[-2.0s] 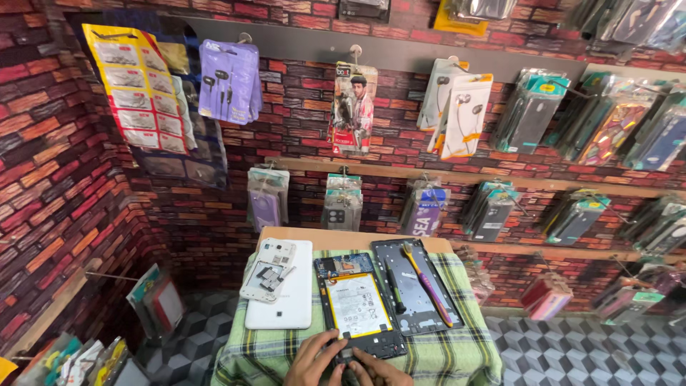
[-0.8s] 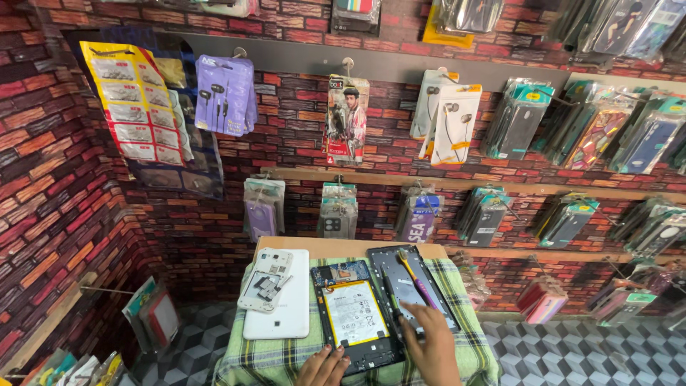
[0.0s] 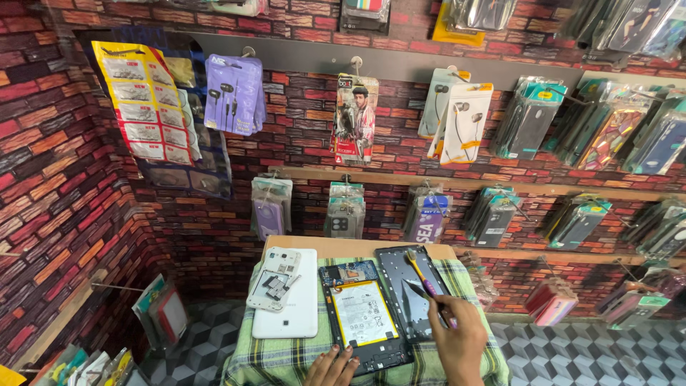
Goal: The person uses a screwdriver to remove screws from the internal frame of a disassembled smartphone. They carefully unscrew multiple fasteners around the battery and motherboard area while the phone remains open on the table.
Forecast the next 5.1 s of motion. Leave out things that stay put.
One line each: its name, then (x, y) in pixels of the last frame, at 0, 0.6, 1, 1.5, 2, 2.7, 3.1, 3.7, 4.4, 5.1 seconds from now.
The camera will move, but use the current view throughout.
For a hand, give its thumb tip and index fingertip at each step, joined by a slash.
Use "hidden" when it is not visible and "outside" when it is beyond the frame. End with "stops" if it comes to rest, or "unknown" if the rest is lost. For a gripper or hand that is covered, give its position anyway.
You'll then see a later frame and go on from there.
black and green precision screwdriver: (429, 299) (434, 305) (416, 300) (398, 295) (384, 291) (381, 297) (383, 301) hidden hidden (377, 304)
small metal shield plate: (274, 284) (274, 284) (274, 284) (283, 287) (356, 250) (348, 267) (347, 267) (346, 272) (343, 276) (350, 273)
left hand: (355, 370)/(354, 360) (352, 368)/(353, 359) (353, 365)/(355, 359) (352, 365)/(353, 358) (335, 341)/(336, 310) (327, 274)/(335, 258) (333, 283)/(336, 255) (337, 291)/(341, 256) (336, 289)/(337, 248) (336, 283)/(334, 280)
right hand: (432, 303)/(440, 298) (467, 303)/(470, 295) (320, 286)/(319, 267) (280, 304)/(294, 288) (366, 257)/(363, 258) (365, 261)/(361, 257) (362, 269)/(357, 257) (351, 280)/(351, 254) (353, 282)/(351, 272) (369, 268)/(356, 262)

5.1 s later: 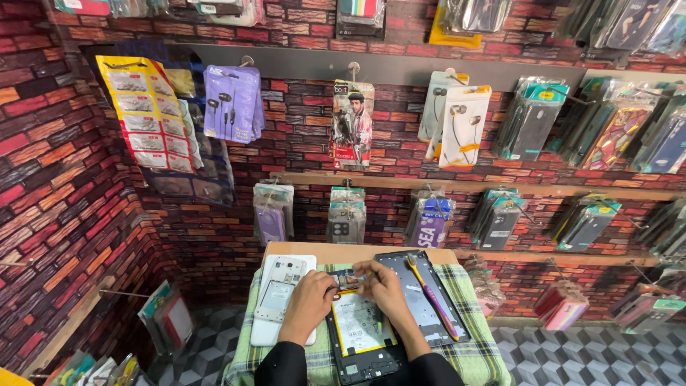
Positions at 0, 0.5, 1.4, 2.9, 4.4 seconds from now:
black and green precision screwdriver: (377, 311) (364, 290) (377, 269) (432, 262) (379, 262)
right hand: (368, 274)/(356, 268) (379, 265)/(371, 258) (372, 268)/(374, 253) (426, 260)/(449, 246) (379, 263)/(393, 238)

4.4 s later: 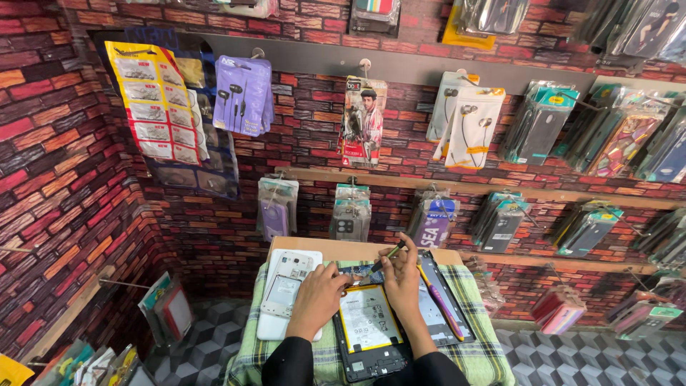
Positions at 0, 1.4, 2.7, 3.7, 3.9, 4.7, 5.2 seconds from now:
black and green precision screwdriver: (386, 258) (399, 259) stops
right hand: (385, 259)/(400, 235) (401, 259)/(418, 236) (399, 257)/(424, 238) (400, 258)/(425, 235) (400, 257)/(425, 234) (399, 258)/(422, 234) (398, 258)/(420, 235)

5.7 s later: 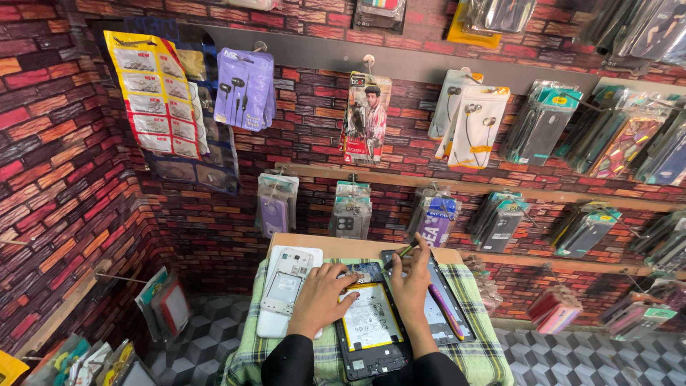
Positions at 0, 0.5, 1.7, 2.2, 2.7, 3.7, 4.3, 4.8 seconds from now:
black and green precision screwdriver: (401, 254) (383, 255) (386, 262) (380, 257) (385, 259) (449, 275) (443, 274) (436, 266)
left hand: (355, 297)/(357, 278) (355, 297)/(355, 279) (349, 287)/(349, 276) (346, 285)/(347, 279) (345, 284)/(346, 278) (343, 283)/(343, 281) (344, 282)/(342, 281) (337, 283)/(339, 279)
right hand: (395, 256)/(418, 234) (381, 261)/(388, 239) (378, 263)/(392, 242) (370, 268)/(382, 243) (376, 264)/(393, 239) (437, 280)/(473, 258) (432, 278)/(467, 257) (424, 270)/(462, 250)

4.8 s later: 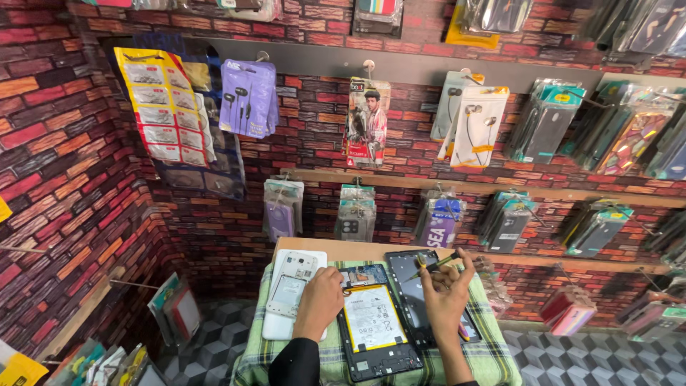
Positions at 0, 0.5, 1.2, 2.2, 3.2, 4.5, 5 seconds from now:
black and green precision screwdriver: (435, 266) (378, 244) (378, 247) (377, 248) (358, 241) stops
right hand: (424, 270)/(461, 249) (369, 246)/(400, 224) (369, 250)/(397, 228) (368, 252)/(395, 228) (352, 251)/(363, 227) stops

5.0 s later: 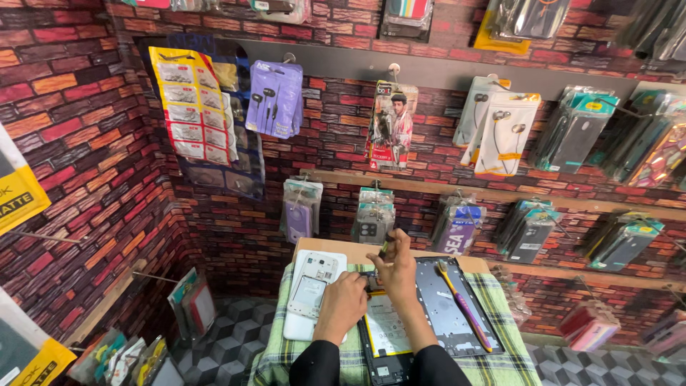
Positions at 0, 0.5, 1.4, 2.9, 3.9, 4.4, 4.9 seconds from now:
black and green precision screwdriver: (384, 249) (378, 246) (449, 267) (447, 266) (430, 254) stops
right hand: (372, 256)/(390, 234) (367, 257)/(381, 231) (441, 274)/(476, 249) (437, 273)/(472, 249) (418, 257)/(453, 237) stops

